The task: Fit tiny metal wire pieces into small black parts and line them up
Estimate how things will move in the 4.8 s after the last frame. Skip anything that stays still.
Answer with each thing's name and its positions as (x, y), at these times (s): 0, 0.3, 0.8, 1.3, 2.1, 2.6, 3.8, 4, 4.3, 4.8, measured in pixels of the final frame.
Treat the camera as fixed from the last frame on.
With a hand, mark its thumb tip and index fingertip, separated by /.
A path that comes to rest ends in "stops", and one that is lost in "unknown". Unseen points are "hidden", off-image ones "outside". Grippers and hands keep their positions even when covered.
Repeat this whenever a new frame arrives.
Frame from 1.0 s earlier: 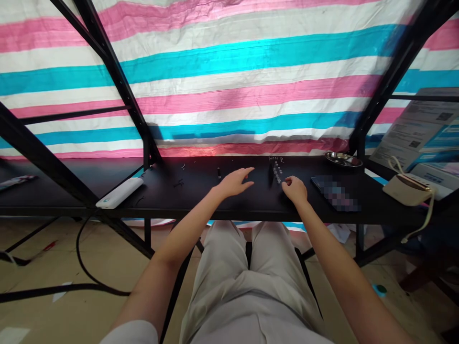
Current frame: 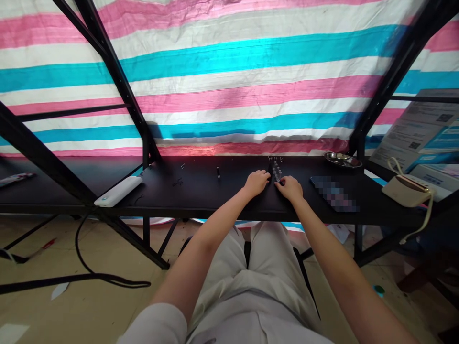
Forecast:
small black cylindrical part: (269, 178) (262, 180) (240, 178) (241, 180) (243, 181) (226, 168) (223, 172) stops
tiny metal wire piece: (278, 181) (278, 181) (259, 179) (248, 180) (246, 182) (226, 172) (223, 176) stops
left hand: (268, 182)/(269, 179) (259, 180)/(259, 179) (237, 179)/(237, 178) (237, 180)/(237, 178) (241, 180)/(242, 179) (226, 164)/(228, 164) (220, 168)/(224, 169) (221, 169)/(224, 169) (223, 171)/(228, 166) (260, 181)/(268, 169)
right hand: (276, 183)/(280, 182) (276, 182)/(279, 182) (263, 187)/(264, 187) (254, 183)/(255, 183) (248, 184)/(249, 184) (248, 184)/(247, 182) (249, 184)/(247, 184) (249, 184)/(247, 184) (250, 181)/(248, 180) (288, 171)/(287, 169)

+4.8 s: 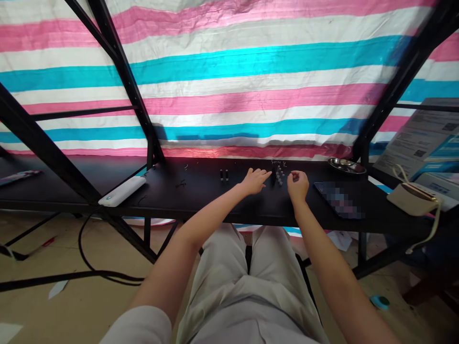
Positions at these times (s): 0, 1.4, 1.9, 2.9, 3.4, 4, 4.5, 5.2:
small black cylindrical part: hidden (252, 179) (255, 182) (258, 186) (258, 187) (243, 169) (233, 174) (233, 174)
tiny metal wire piece: hidden (280, 182) (262, 181) (261, 186) (261, 187) (243, 174) (232, 177) (233, 178)
left hand: (264, 185)/(272, 173) (251, 181)/(250, 180) (254, 183)/(252, 181) (257, 188)/(256, 185) (257, 190)/(257, 187) (242, 169)/(242, 169) (231, 170)/(231, 169) (232, 172)/(232, 171)
right hand: (293, 175)/(291, 173) (281, 184)/(282, 184) (267, 187)/(268, 187) (264, 188)/(265, 189) stops

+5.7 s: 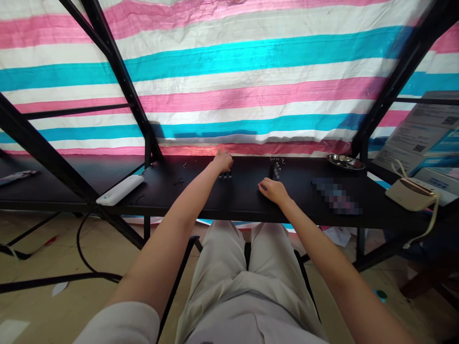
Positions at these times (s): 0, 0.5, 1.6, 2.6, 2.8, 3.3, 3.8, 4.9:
small black cylindrical part: hidden hidden hidden (250, 177) (251, 177) (253, 178) (255, 179) (241, 164)
tiny metal wire piece: hidden hidden hidden (275, 175) (261, 175) (258, 179) (260, 180) (241, 167)
left hand: (229, 171)/(230, 169) (229, 173)/(230, 169) (270, 177)/(274, 168) (249, 178)/(249, 175) (249, 176)/(249, 174) (250, 176)/(251, 175) (253, 180)/(253, 177) (241, 164)/(243, 164)
right hand: (259, 185)/(261, 187) (260, 185)/(261, 186) (278, 181)/(281, 179) (274, 178)/(276, 178) (266, 181)/(267, 181) (261, 182)/(262, 182) (264, 181)/(263, 181) (257, 182)/(257, 179)

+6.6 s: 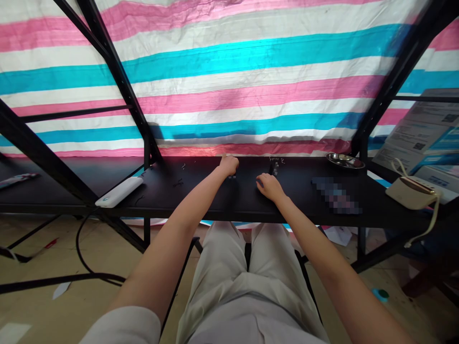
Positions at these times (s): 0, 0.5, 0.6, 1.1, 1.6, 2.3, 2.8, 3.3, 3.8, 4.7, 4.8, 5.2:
tiny metal wire piece: hidden hidden hidden hidden hidden (274, 175) (273, 174) (274, 175) (265, 169) (259, 176) stops
left hand: (233, 169)/(236, 170) (233, 172)/(236, 171) (235, 172)/(237, 169) (262, 178)/(264, 175) (270, 176)/(272, 164) (258, 178)/(259, 176) (253, 177)/(253, 175) (256, 177)/(254, 178) (254, 175)/(253, 177) (254, 177)/(252, 177) stops
right hand: (258, 182)/(256, 181) (258, 182)/(257, 181) (259, 180)/(259, 180) (277, 179)/(280, 178) (273, 176)/(279, 174) (272, 175)/(277, 175) (273, 175)/(277, 175) (275, 176)/(276, 176) (269, 175)/(269, 175) (262, 178)/(262, 178) stops

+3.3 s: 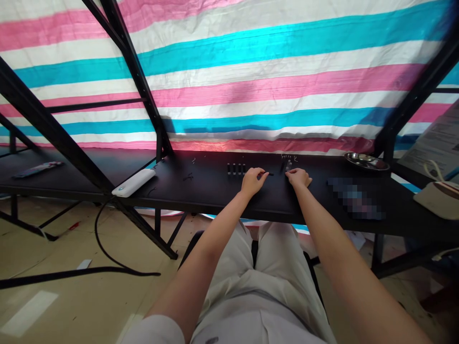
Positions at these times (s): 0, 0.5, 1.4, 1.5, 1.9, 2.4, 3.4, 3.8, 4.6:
small black cylindrical part: (269, 174) (269, 172) (267, 173) (267, 174) (267, 174) (268, 174) (251, 168) (251, 168) (249, 172)
tiny metal wire piece: (286, 172) (277, 166) (271, 173) (270, 174) (269, 175) (270, 175) (250, 172) (250, 172) (247, 176)
left hand: (267, 174)/(266, 174) (266, 172)/(264, 174) (265, 173)/(264, 173) (266, 175)/(265, 174) (265, 176)/(264, 174) (266, 176)/(266, 175) (249, 162)/(251, 165) (249, 163)/(253, 165) (248, 168)/(251, 169)
right hand: (287, 173)/(288, 174) (281, 172)/(281, 173) (274, 175)/(273, 175) stops

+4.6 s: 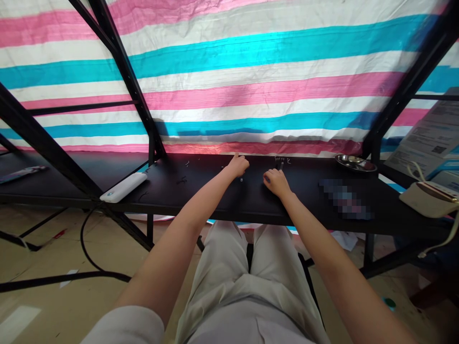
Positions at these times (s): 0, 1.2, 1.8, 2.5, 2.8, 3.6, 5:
small black cylindrical part: hidden (275, 168) (275, 168) (275, 168) (275, 168) (266, 173) (254, 177)
tiny metal wire piece: hidden (280, 170) (280, 170) (280, 170) (280, 170) (269, 170) (258, 178)
left hand: (242, 171)/(245, 172) (250, 178)/(249, 179) (230, 173)/(232, 176) (233, 171)/(235, 175) (237, 173)/(239, 177) (245, 178)/(247, 179) (251, 177)/(251, 175)
right hand: (265, 178)/(264, 179) (253, 177)/(255, 177) (240, 176)/(241, 175) (254, 181)/(256, 179) (279, 179)/(283, 176) (265, 177)/(267, 178) (260, 180)/(259, 180)

